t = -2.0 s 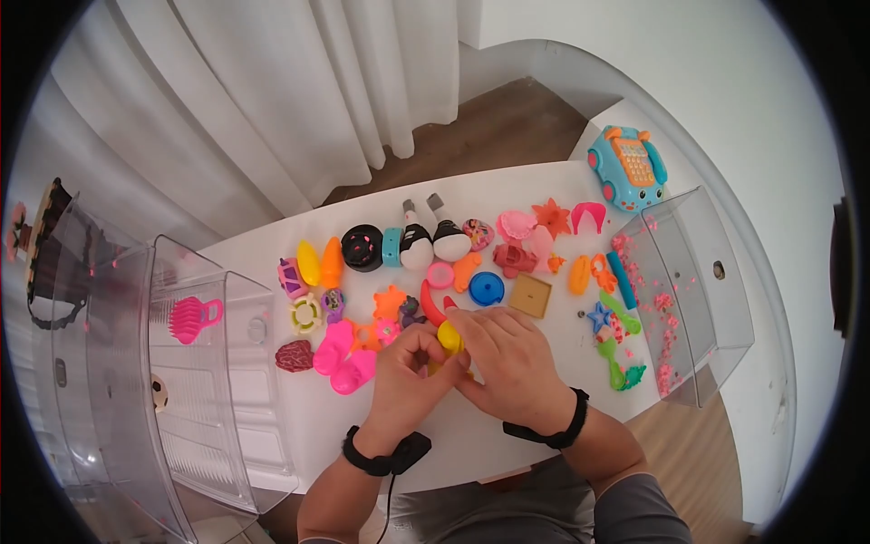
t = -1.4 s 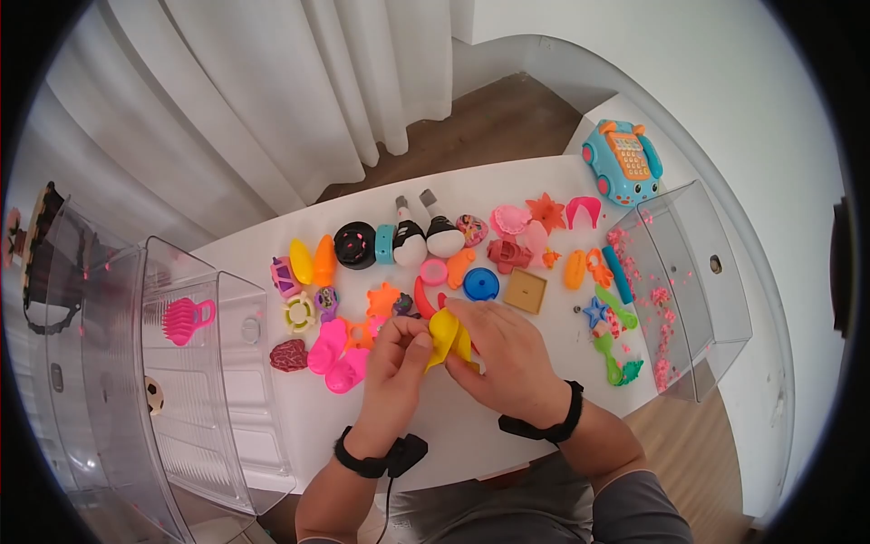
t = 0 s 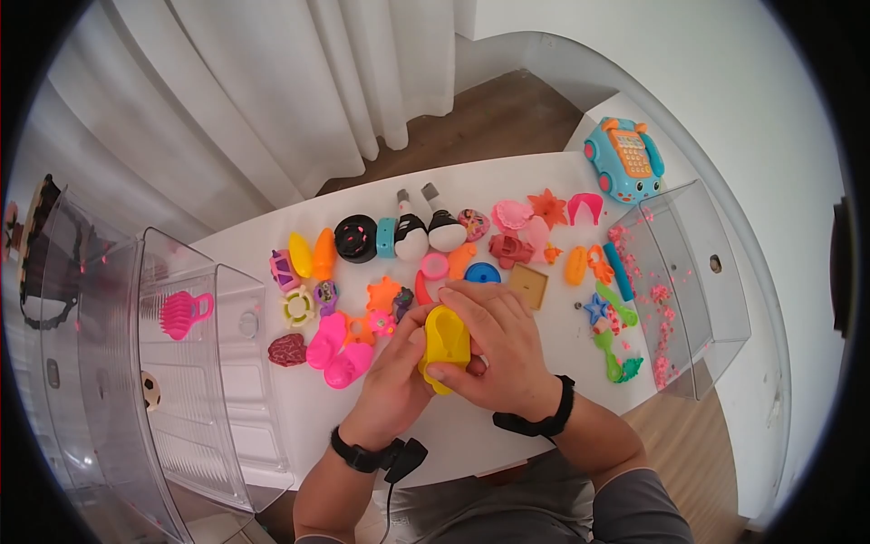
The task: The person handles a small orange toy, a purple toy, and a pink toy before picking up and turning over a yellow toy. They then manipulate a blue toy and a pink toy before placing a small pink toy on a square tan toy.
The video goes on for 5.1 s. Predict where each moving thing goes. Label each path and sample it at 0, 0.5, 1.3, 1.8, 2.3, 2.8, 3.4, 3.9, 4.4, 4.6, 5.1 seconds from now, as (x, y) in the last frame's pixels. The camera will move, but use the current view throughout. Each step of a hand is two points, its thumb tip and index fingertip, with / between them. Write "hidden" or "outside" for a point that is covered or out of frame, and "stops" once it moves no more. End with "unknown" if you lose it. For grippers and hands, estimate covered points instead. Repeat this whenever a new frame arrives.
yellow plastic toy shoe: (432, 367) (430, 370) (444, 351) (432, 350) (431, 368) (436, 353) (430, 337) (442, 334) (442, 337) (439, 342) (432, 342)
yellow plastic toy shoe: (447, 343) (446, 348) (457, 343) (450, 344) (446, 363) (450, 347) (467, 297) (459, 297) (445, 307) (439, 312) (437, 319)
left hand: (415, 325)/(446, 307) (420, 350)/(441, 312) (443, 340)/(456, 320) (412, 318)/(459, 317) (420, 323)/(466, 313) (401, 309)/(463, 312) (438, 342)/(435, 313) (442, 344)/(429, 314) (438, 334)/(427, 308) (438, 337)/(426, 314) (446, 342)/(427, 314)
right hand: (434, 365)/(450, 296) (430, 378)/(441, 296) (471, 333)/(465, 314) (473, 326)/(470, 311) (466, 340)/(464, 329) (471, 325)/(469, 312) (495, 291)/(493, 293) (497, 287)/(499, 288) (482, 316)/(482, 311) (474, 325)/(478, 319) (456, 335)/(471, 328)

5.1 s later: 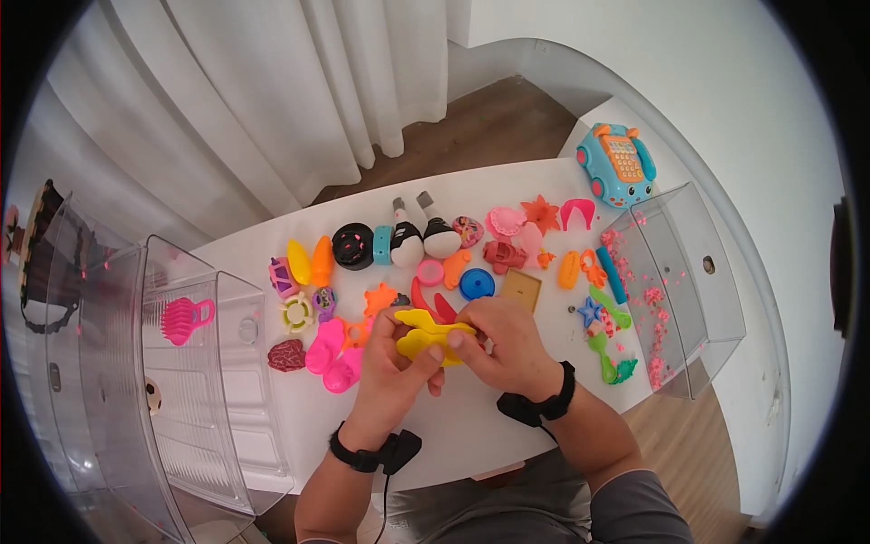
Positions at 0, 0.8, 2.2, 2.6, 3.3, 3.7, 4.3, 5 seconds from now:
yellow plastic toy shoe: (428, 345) (433, 346) (424, 348) (426, 351) (420, 340) (418, 346) (415, 329) (425, 334)
yellow plastic toy shoe: (432, 324) (430, 315) (438, 333) (443, 331) (445, 317) (439, 331) (454, 312) (444, 323)
left hand: (441, 346)/(423, 319) (444, 343)/(418, 297) (429, 334)/(422, 320) (454, 352)/(437, 318) (447, 350)/(431, 316) (448, 350)/(432, 316) (429, 332)/(424, 314) (409, 326)/(420, 310)
right hand: (451, 339)/(465, 332) (458, 335)/(460, 330) (456, 330)/(450, 321) (460, 326)/(459, 313) (484, 314)/(471, 294) (463, 328)/(449, 306) (488, 297)/(484, 283) (448, 332)/(454, 311)

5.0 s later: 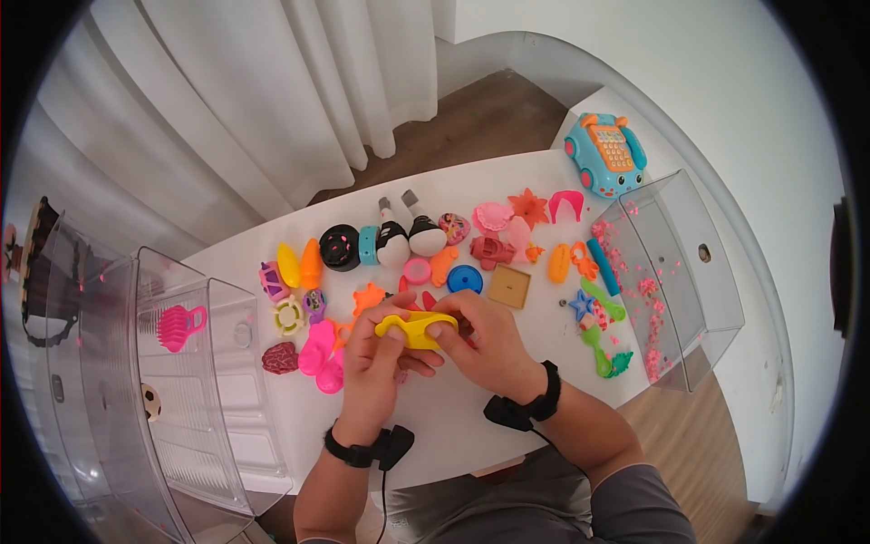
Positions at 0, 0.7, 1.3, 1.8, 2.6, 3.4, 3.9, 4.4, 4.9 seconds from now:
yellow plastic toy shoe: (411, 333) (405, 334) (403, 334) (401, 341) (404, 340) (404, 344) (410, 329) (400, 320) (396, 322)
yellow plastic toy shoe: (430, 321) (431, 307) (424, 321) (415, 319) (415, 328) (420, 335) (428, 312) (422, 306) (411, 309)
left hand: (394, 326)/(405, 309) (360, 315)/(385, 313) (400, 323)/(405, 312) (377, 322)/(392, 317) (376, 314)/(402, 307) (387, 322)/(405, 313) (421, 343)/(414, 300) (419, 333)/(405, 298) (416, 333)/(405, 301)
right hand: (434, 330)/(439, 309) (466, 295)/(465, 284) (436, 328)/(435, 305) (432, 329)/(441, 316) (445, 316)/(444, 308) (429, 337)/(419, 310) (441, 318)/(427, 299) (437, 330)/(433, 295) (424, 361)/(421, 298)

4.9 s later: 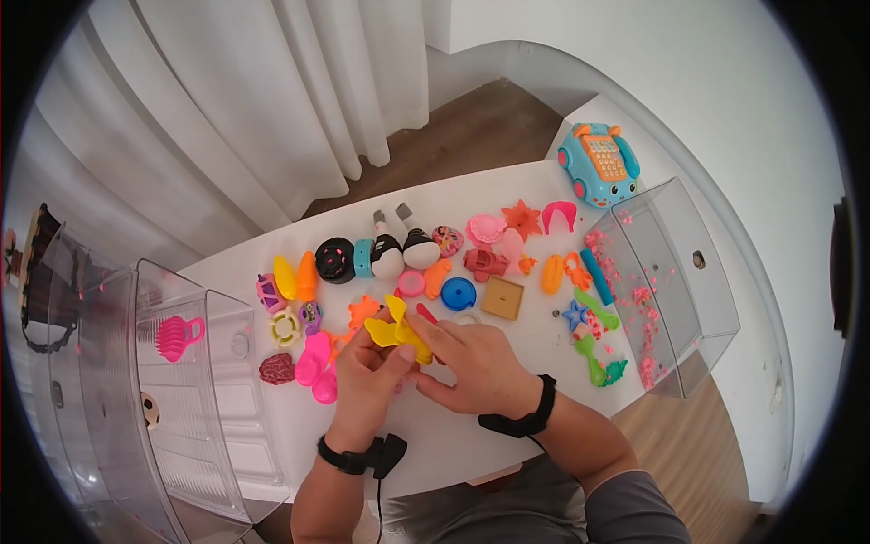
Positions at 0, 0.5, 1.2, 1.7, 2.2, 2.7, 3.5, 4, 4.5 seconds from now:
yellow plastic toy shoe: (390, 335) (389, 333) (408, 356) (434, 376) (426, 381) (416, 382) (415, 377) stops
yellow plastic toy shoe: (405, 322) (399, 322) (428, 353) (447, 362) (443, 376) (433, 377) (429, 371) (428, 368) (425, 365)
left hand: (410, 346)/(399, 313) (381, 342)/(410, 319) (429, 383)/(417, 326) (458, 399)/(445, 359) (449, 397)/(444, 377) (436, 397)/(437, 378) (435, 397)/(431, 365) (437, 395)/(430, 358) (427, 388)/(431, 362)
right hand: (419, 373)/(415, 312) (413, 373)/(414, 332) (435, 396)/(437, 354) (456, 400)/(451, 367) (451, 412)/(443, 376) (444, 412)/(438, 378) (438, 415)/(435, 375) (441, 408)/(435, 371) (438, 408)/(434, 370)

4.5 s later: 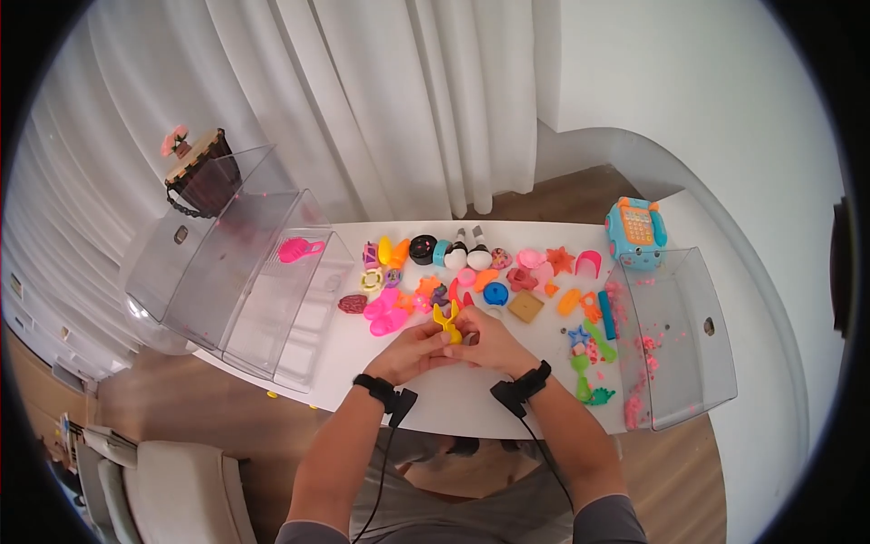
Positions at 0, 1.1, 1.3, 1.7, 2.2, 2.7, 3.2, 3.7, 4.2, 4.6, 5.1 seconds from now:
yellow plastic toy shoe: (453, 320) (469, 324) (469, 321) (449, 321) (452, 320) (454, 318) (464, 311) (458, 309) (473, 312) (456, 313) (462, 308)
left hand: (447, 334)/(458, 327) (441, 324)/(453, 319) (439, 323)/(451, 316) (443, 327)/(453, 313) (444, 326)/(458, 317) (446, 325)/(457, 321) (442, 320)/(460, 327) (455, 317)/(464, 330) (444, 316)/(459, 331) (454, 318)/(463, 325) (463, 314)/(469, 325)
right hand: (449, 353)/(458, 329) (481, 316)/(479, 321) (482, 313)/(484, 318) (460, 335)/(466, 330) (462, 334)/(468, 337) (465, 337)/(469, 332) (473, 324)/(477, 325) (465, 329)/(467, 331) (475, 320)/(481, 321) (470, 327)/(474, 332) (468, 328)/(473, 329)

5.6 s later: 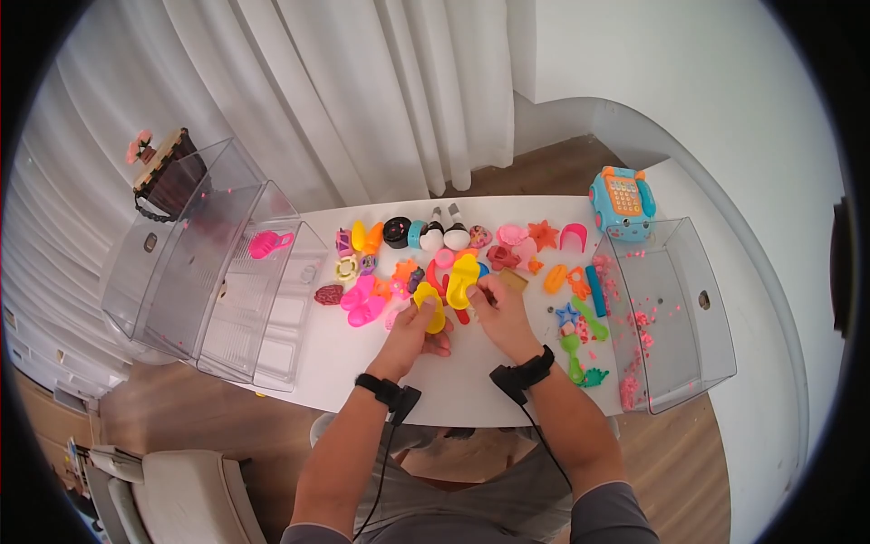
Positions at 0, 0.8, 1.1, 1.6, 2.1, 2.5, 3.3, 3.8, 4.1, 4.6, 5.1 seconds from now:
yellow plastic toy shoe: (462, 280) (457, 290) (438, 317) (443, 308) (456, 296) (445, 303) (459, 302) (442, 305) (445, 300) stops
right hand: (467, 294)/(473, 294) (465, 299)/(468, 298) (447, 317)/(447, 312) (444, 323)/(452, 320) (464, 297)/(470, 300) (458, 303)/(462, 304) (464, 303)/(469, 304) (453, 316)/(450, 307) (451, 325)/(446, 306) (440, 337)/(448, 305) (444, 334)/(451, 305)

